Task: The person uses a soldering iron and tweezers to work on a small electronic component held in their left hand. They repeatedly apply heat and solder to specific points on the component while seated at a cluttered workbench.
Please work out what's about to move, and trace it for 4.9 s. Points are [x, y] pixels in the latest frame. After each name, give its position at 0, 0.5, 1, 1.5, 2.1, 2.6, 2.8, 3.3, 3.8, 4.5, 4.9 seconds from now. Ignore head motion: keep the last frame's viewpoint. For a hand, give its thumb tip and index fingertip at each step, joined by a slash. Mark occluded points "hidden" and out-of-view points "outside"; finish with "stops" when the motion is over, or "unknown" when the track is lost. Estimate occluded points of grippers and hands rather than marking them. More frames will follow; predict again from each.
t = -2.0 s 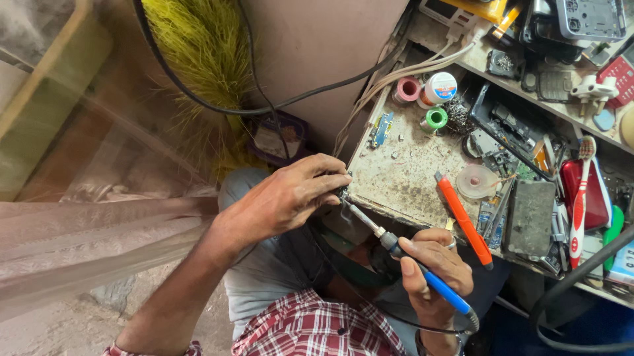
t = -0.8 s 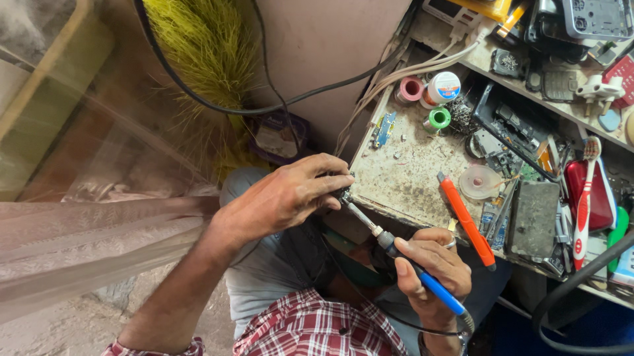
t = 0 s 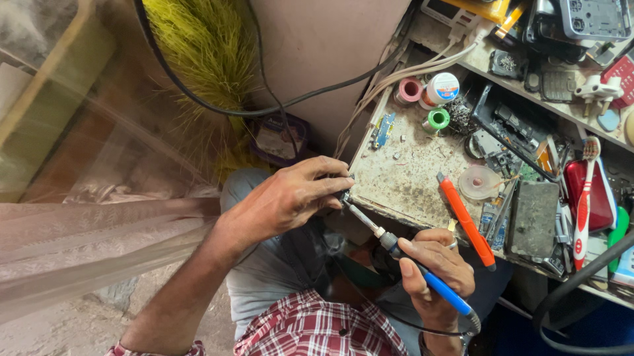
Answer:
blue-handled soldering iron: [410, 260] [414, 260] [420, 253] [421, 254] [419, 255] [418, 254] [416, 254] [418, 254] [417, 252] [424, 248] [418, 250]
right hand: [401, 257]/[404, 239] [406, 258]/[409, 239] [415, 250]/[415, 232] [416, 252]/[416, 232] [412, 252]/[413, 233] [410, 250]/[410, 231] [410, 251]/[410, 232] [413, 248]/[411, 230] [409, 247]/[409, 227] [419, 247]/[416, 227] [411, 246]/[411, 228]

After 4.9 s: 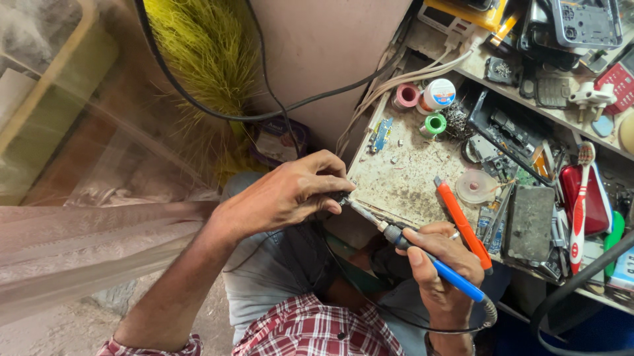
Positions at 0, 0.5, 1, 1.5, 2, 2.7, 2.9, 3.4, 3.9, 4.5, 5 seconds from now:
right hand: [411, 248]/[410, 231] [411, 249]/[410, 230] [416, 250]/[415, 232] [421, 257]/[415, 239] [420, 255]/[417, 235] [421, 257]/[418, 236] [418, 256]/[416, 237] [415, 254]/[413, 236] [424, 257]/[420, 236] [414, 253]/[414, 234] [421, 254]/[418, 236]

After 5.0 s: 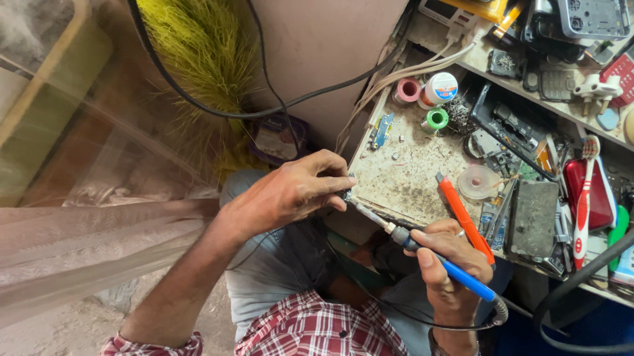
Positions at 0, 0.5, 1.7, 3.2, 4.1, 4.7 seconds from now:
blue-handled soldering iron: [424, 251] [423, 252] [425, 254] [533, 290] [475, 270] [485, 237]
small dark circuit board: [347, 195] [348, 196] [348, 196] [410, 188] [405, 186] [403, 188]
left hand: [342, 210]/[355, 183] [343, 211]/[355, 183] [342, 213]/[355, 184] [400, 193]/[399, 180] [400, 199]/[397, 178] [396, 200]/[390, 187]
right hand: [421, 250]/[418, 231] [418, 250]/[417, 230] [422, 253]/[419, 232] [552, 309]/[531, 273] [466, 272]/[480, 254] [460, 231]/[472, 224]

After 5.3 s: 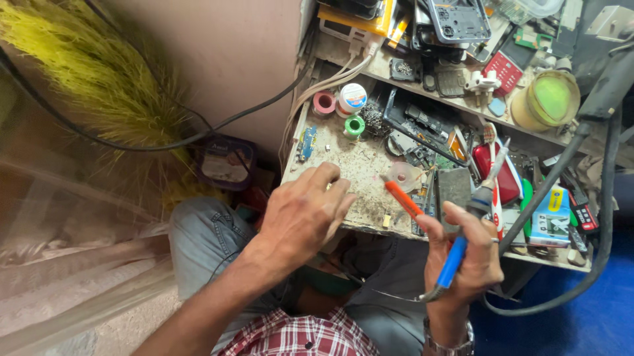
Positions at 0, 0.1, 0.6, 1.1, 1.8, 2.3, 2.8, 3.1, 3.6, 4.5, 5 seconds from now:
blue-handled soldering iron: [473, 220] [477, 220] [508, 259] [487, 226] [458, 205] [482, 220] [413, 243] [411, 243] [409, 241] [401, 245] [401, 244]
orange utility knife: [412, 209] [407, 227] [420, 233] [445, 198] [426, 185] [435, 203] [376, 223] [375, 221] [372, 221] [365, 222] [364, 223]
left hand: [354, 200]/[344, 187] [364, 203]/[353, 191] [399, 235]/[387, 237] [388, 200]/[390, 179] [372, 182]/[381, 151] [354, 184]/[365, 161] [329, 202]/[321, 189] stops
right hand: [422, 215]/[456, 209] [415, 225]/[459, 215] [461, 233]/[486, 247] [451, 216]/[470, 222] [435, 202]/[443, 195] [444, 219]/[470, 214] [386, 245]/[406, 236] [386, 243]/[401, 237] [383, 242]/[398, 235] [376, 244]/[391, 240] [377, 245]/[391, 238]

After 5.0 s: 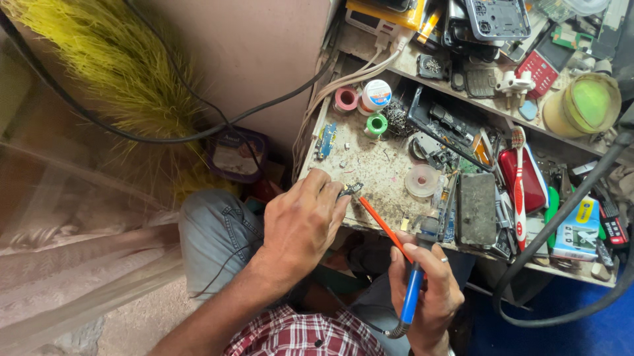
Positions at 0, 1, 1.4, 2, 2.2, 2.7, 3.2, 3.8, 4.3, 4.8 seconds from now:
blue-handled soldering iron: [423, 251] [429, 248] [450, 249] [447, 246] [426, 253] [406, 266] [403, 262] [403, 261] [410, 264] [396, 264]
small dark circuit board: [351, 190] [349, 190] [350, 191] [348, 193] [347, 191] [348, 193] [349, 193] [350, 192] [311, 205] [286, 211]
orange utility knife: [385, 227] [388, 229] [412, 227] [417, 211] stops
left hand: [348, 200]/[340, 190] [350, 200]/[338, 189] [350, 201]/[339, 191] [349, 201]/[339, 188] [346, 200]/[337, 191] [344, 201]/[339, 187] [345, 200]/[340, 186] [345, 198]/[338, 186] [306, 213]/[301, 205] [274, 216]/[277, 208]
right hand: [396, 251]/[414, 245] [400, 250]/[421, 236] [417, 250]/[443, 242] [418, 243]/[433, 238] [417, 281]/[434, 242] [403, 260]/[409, 242] [400, 253]/[403, 240] [400, 257]/[405, 241] [409, 262]/[411, 246] [399, 263]/[399, 244]

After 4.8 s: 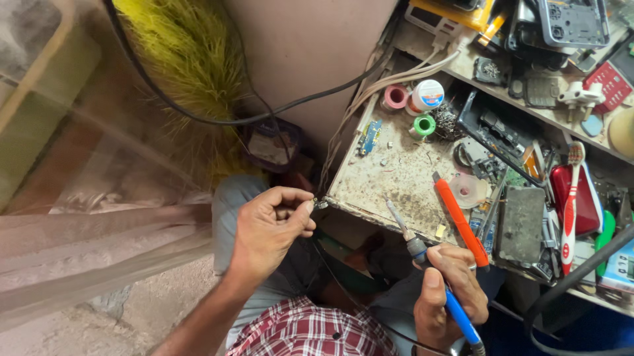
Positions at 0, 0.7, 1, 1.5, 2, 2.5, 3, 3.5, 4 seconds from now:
blue-handled soldering iron: [429, 269] [404, 272] [407, 271] [409, 270] [409, 270] [409, 271] [380, 276] [374, 273] [374, 272]
left hand: [308, 207]/[311, 200] [303, 199]/[305, 190] [301, 203]/[308, 196] [304, 211]/[305, 209] [307, 203]/[309, 187] [314, 193]/[298, 161] [313, 193]/[296, 164] stops
right hand: [432, 269]/[433, 250] [404, 271]/[406, 251] [409, 270]/[410, 250] [410, 275]/[412, 249] [410, 275]/[413, 249] [408, 273]/[410, 249] [378, 274]/[377, 258] [371, 267]/[372, 254] [371, 269]/[373, 255]

